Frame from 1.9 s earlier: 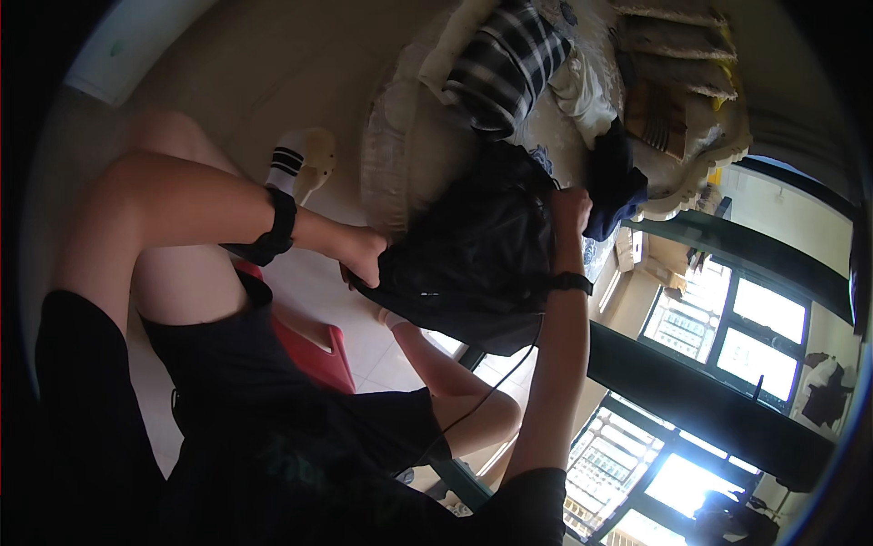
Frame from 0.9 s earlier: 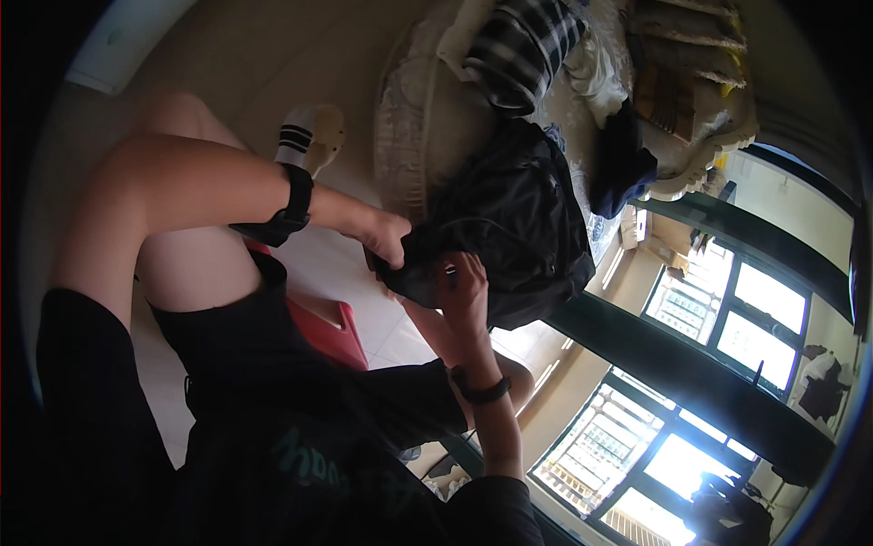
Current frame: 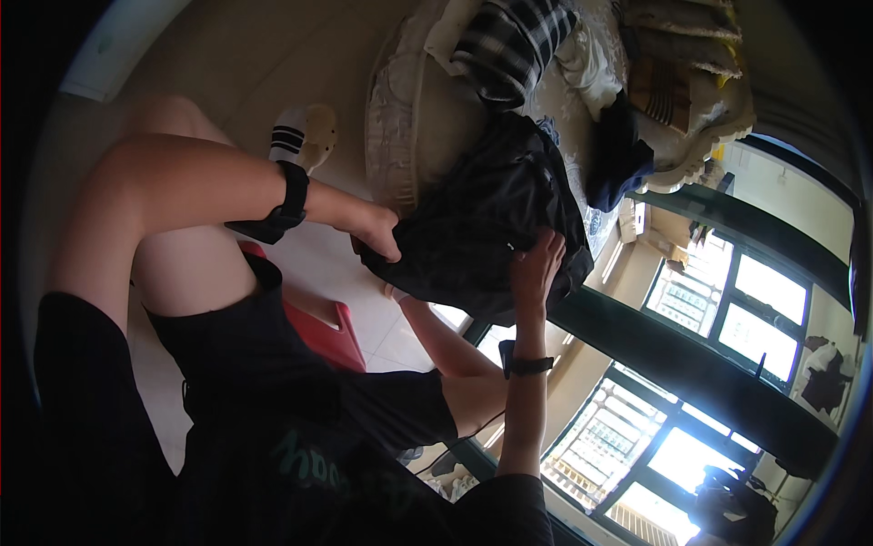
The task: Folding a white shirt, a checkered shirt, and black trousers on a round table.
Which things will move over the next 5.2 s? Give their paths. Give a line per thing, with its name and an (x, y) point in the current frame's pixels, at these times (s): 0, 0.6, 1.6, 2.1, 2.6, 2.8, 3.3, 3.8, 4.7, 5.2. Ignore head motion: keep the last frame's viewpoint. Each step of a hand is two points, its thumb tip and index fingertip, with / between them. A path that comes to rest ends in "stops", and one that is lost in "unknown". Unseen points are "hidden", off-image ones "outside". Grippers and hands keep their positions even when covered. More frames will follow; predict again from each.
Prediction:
black trousers: (494, 229) (495, 226) (493, 227) (492, 218) (495, 221) (501, 221) (535, 226) (527, 204) (513, 197) (496, 199)
left hand: (386, 260)/(387, 251) (405, 260)/(404, 247) (392, 255)/(384, 251) (404, 270)/(403, 252) (423, 272)/(403, 254) (427, 260)/(405, 243) (460, 279)/(454, 223) (502, 256)/(499, 217) (430, 158)/(413, 155) (433, 145)/(424, 133)
right hand: (522, 248)/(538, 233) (519, 237)/(525, 233) (543, 295)/(564, 296) (494, 247)/(503, 232) (530, 245)/(531, 240) (532, 243)/(537, 236) (458, 139)/(498, 134) (552, 121)/(547, 126) (541, 204)/(566, 181) (462, 321)/(478, 314)

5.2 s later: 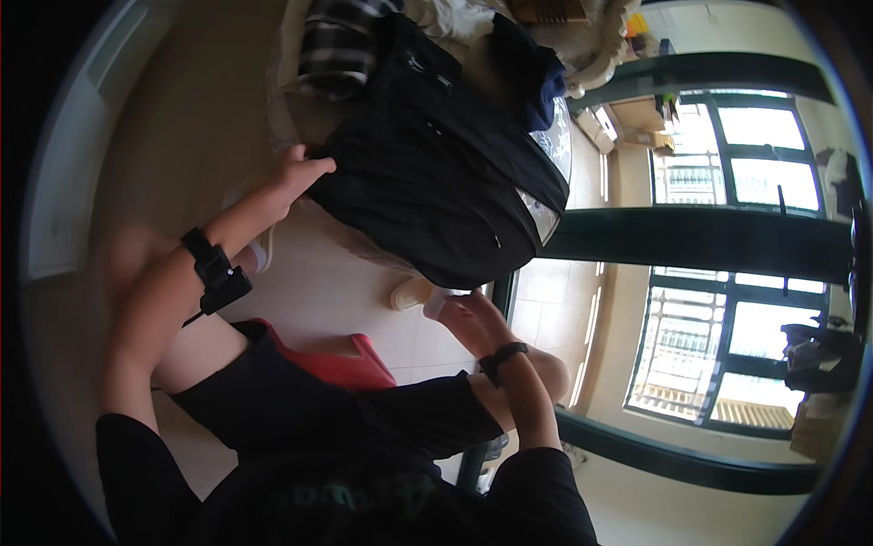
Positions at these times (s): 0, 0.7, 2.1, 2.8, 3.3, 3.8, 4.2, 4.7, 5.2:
black trousers: (434, 175) (445, 159) (433, 154) (425, 137) (429, 157) (425, 172) (412, 168) (434, 170) (435, 174)
left hand: (335, 162)/(329, 157) (287, 201)/(342, 170) (288, 43)/(309, 38) (263, 13)/outside (268, 22)/(293, 16) outside/(285, 10) (424, 15)/(408, 13) (415, 156)/(403, 115) (403, 94)/(394, 70)
right hand: (473, 299)/(487, 286) (504, 282)/(505, 281) (517, 316)/(515, 312) (519, 339)/(522, 329) (583, 350)/(590, 347) (605, 338)/(607, 337) (531, 254)/(549, 228) (486, 229)/(514, 193) (490, 232)/(518, 196)

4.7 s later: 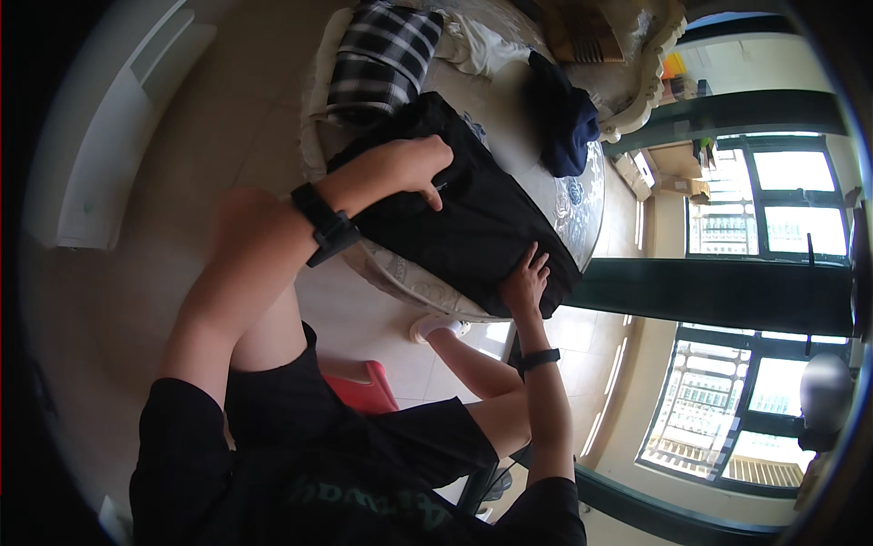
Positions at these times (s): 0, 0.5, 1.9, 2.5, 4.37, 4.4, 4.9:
black trousers: (461, 216) (462, 218) (517, 251) (525, 256) (531, 260) (531, 260) (528, 253)
left hand: (440, 202)/(432, 160) (436, 139)/(428, 115) (464, 163)/(452, 138) (501, 166)/(504, 167) (515, 167)/(517, 142) (515, 168)/(519, 144) (506, 204)/(531, 167)
right hand: (510, 276)/(541, 243) (513, 279)/(544, 247) (434, 214)/(456, 196) (479, 173)/(511, 178) (527, 185)/(536, 192) (526, 182)/(535, 190) (544, 173)/(523, 173)

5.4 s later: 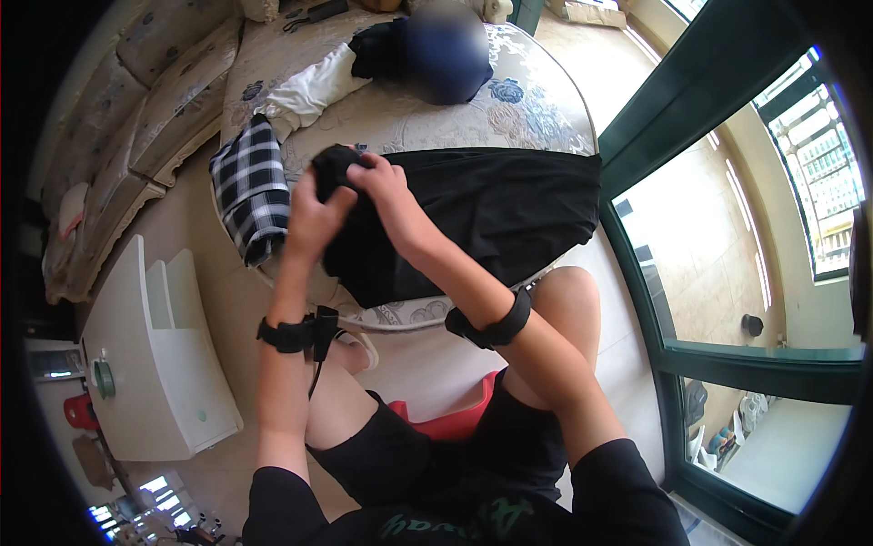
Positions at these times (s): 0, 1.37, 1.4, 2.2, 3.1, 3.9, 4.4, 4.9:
black trousers: (461, 218) (444, 219) (444, 219) (442, 223) (437, 218) (445, 216) (496, 209) (503, 193)
left hand: (343, 195)/(341, 152) (313, 187)/(298, 177) (327, 189)/(314, 178) (333, 230)/(305, 236) (307, 205)/(293, 197) (331, 221)/(318, 200) (420, 215)/(407, 174) (445, 193)/(443, 175)
right hand: (363, 172)/(367, 160) (420, 278)/(411, 245) (416, 280)/(409, 247) (389, 304)/(385, 277) (361, 271)/(354, 217) (386, 263)/(369, 219) (428, 232)/(429, 225) (445, 216)/(463, 172)

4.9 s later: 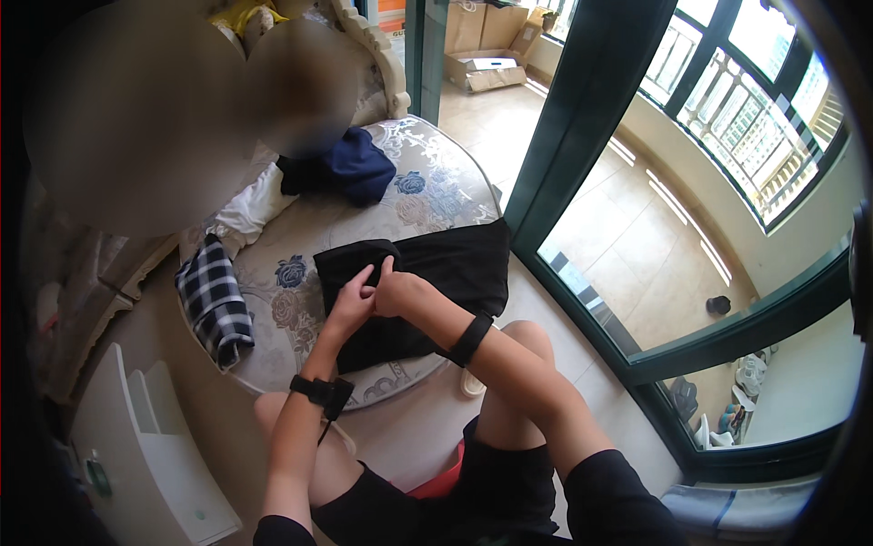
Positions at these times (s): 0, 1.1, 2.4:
black trousers: (426, 273) (406, 285) (393, 317)
left hand: (375, 284)/(372, 269) (326, 294)/(308, 276) (337, 305)/(334, 311)
right hand: (382, 304)/(390, 263) (354, 301)/(354, 267) (369, 287)/(388, 304)

